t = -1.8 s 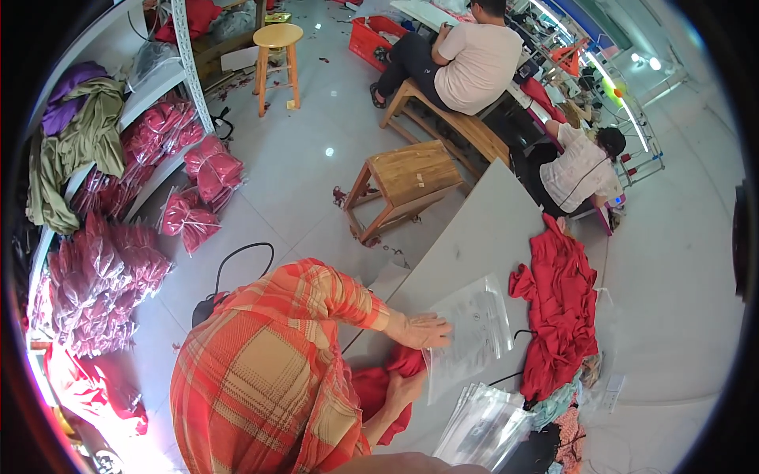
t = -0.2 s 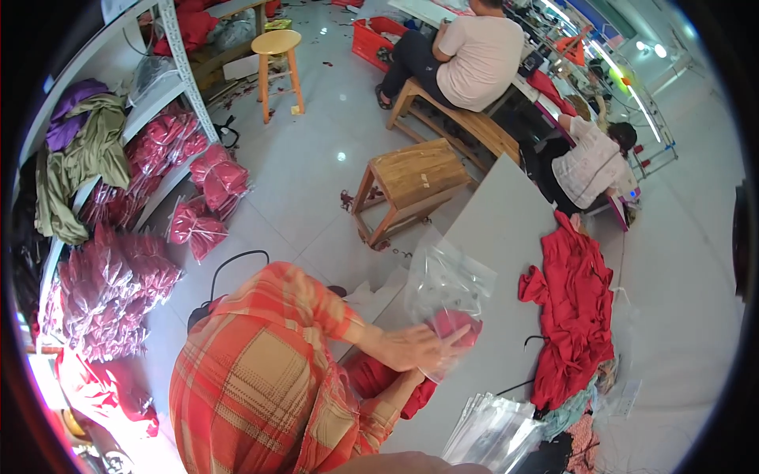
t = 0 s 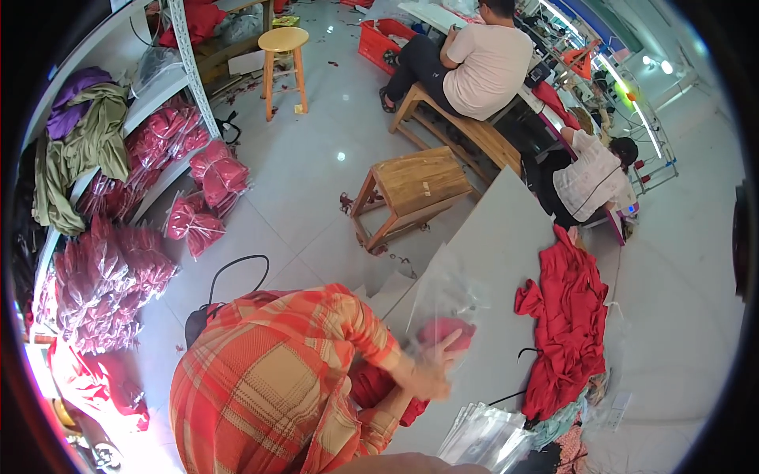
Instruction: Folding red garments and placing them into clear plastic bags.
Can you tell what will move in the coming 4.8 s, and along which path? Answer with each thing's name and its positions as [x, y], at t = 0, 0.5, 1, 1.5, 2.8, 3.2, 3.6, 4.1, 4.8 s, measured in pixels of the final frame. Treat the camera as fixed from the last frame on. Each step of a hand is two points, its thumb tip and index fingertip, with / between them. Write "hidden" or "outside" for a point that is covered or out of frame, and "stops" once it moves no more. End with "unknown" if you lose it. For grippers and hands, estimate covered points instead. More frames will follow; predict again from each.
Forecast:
clear plastic bag: [446, 318] [472, 357] [461, 309] [476, 329] [483, 317] [493, 316] [494, 318] [477, 306] [479, 311]
folded red garment: [413, 367] [449, 365] [450, 326] [463, 330] [465, 319] [469, 319] [471, 322] [466, 311] [476, 314]
left hand: [437, 394]/[443, 386] [415, 365]/[418, 361] [434, 398]/[439, 394] [408, 350]/[444, 335] [446, 318]/[449, 299] [444, 306]/[447, 287] [450, 306]/[456, 285] [444, 291]/[446, 286] [461, 299]/[460, 284]
right hand: [436, 320]/[472, 309] [436, 277]/[467, 258] [460, 297]/[491, 284] [489, 315]/[516, 326] [419, 312]/[447, 309] [451, 310]/[467, 295] [454, 283]/[459, 287] [440, 304]/[447, 293] [432, 356]/[449, 351]

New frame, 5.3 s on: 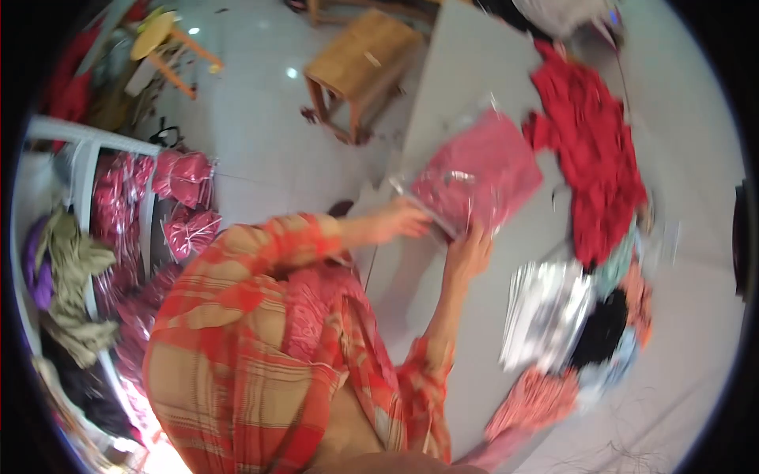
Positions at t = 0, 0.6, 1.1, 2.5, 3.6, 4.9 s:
clear plastic bag: [471, 172] [480, 204] [474, 205] [410, 368] [403, 459] hidden
folded red garment: [474, 174] [485, 199] [478, 202] [409, 366] [398, 455] hidden
left hand: [429, 211]/[430, 217] [399, 204]/[386, 210] [399, 233]/[383, 236] [404, 413]/[392, 413] [391, 471]/[395, 473] [462, 261]/[474, 247]
right hand: [468, 233]/[475, 220] [459, 275]/[464, 267] [403, 236]/[390, 237] [479, 435]/[487, 428] [350, 470]/outside [544, 323]/[558, 322]

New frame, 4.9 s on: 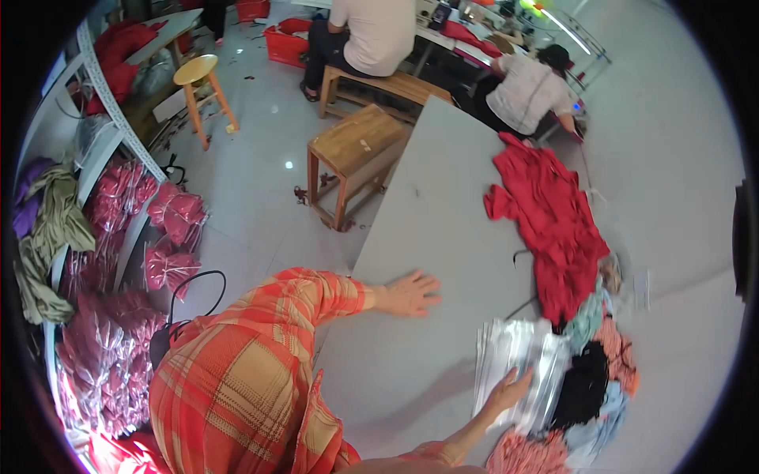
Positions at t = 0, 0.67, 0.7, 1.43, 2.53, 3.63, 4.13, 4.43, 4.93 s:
red drawstring pants: [553, 225] [547, 211] [548, 211] [538, 220] [466, 257] [466, 243] [449, 284] [460, 264] [469, 247]
left hand: [425, 313]/[436, 299] [431, 293]/[442, 279] [431, 295]/[443, 281] [452, 202]/[461, 191] [407, 229]/[412, 228] [418, 157]/[420, 157] [452, 161]/[454, 159] [489, 199]/[487, 194] [490, 173]/[493, 170]
right hand: [516, 368]/[531, 367] [544, 269]/[553, 267] [540, 273]/[546, 270] [570, 268]/[581, 272] [404, 347]/[421, 340] [466, 371]/[470, 378] [455, 395]/[449, 396] [451, 402]/[446, 400] [466, 398]/[462, 399]

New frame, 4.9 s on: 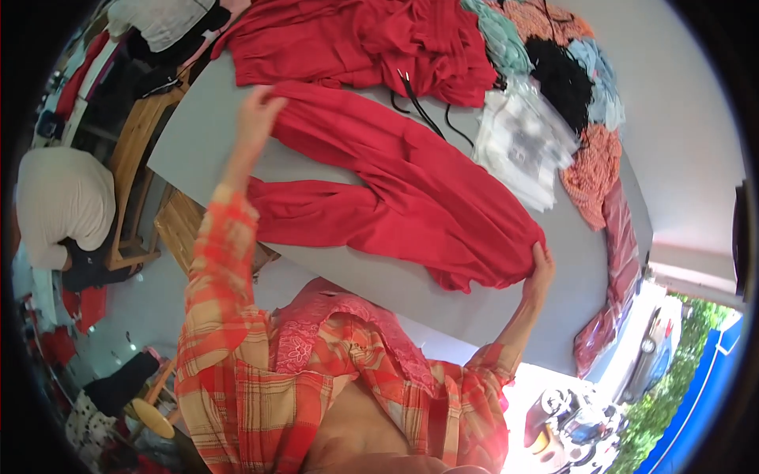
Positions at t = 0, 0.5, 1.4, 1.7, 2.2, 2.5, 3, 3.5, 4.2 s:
red drawstring pants: [403, 190] [402, 149] [388, 128] [368, 217] [367, 217] [378, 215] [372, 204] [364, 210] [362, 224]
left hand: [283, 96]/[276, 86] [176, 125]/[173, 122] [161, 124]/[159, 111] [208, 212]/[204, 201] [262, 197]/[250, 179] [286, 181]/[282, 165] [275, 119]/[265, 112] [258, 118]/[250, 111] [258, 168]/[246, 153]
right hand: [538, 240]/[532, 234] [600, 183]/[595, 167] [591, 213]/[586, 201] [488, 259]/[489, 259] [456, 243]/[461, 226] [480, 271]/[482, 261] [495, 194]/[502, 194] [492, 194]/[499, 198] [478, 230]/[494, 222]

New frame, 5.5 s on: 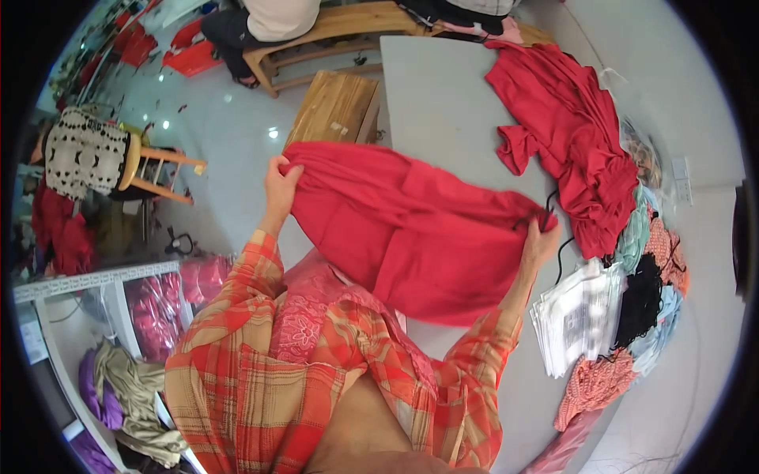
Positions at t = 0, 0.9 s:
red drawstring pants: [409, 231] [184, 139]
left hand: [298, 168]/[285, 165] [133, 212]/[129, 218]
right hand: [533, 213]/[546, 215] [280, 22]/[296, 11]

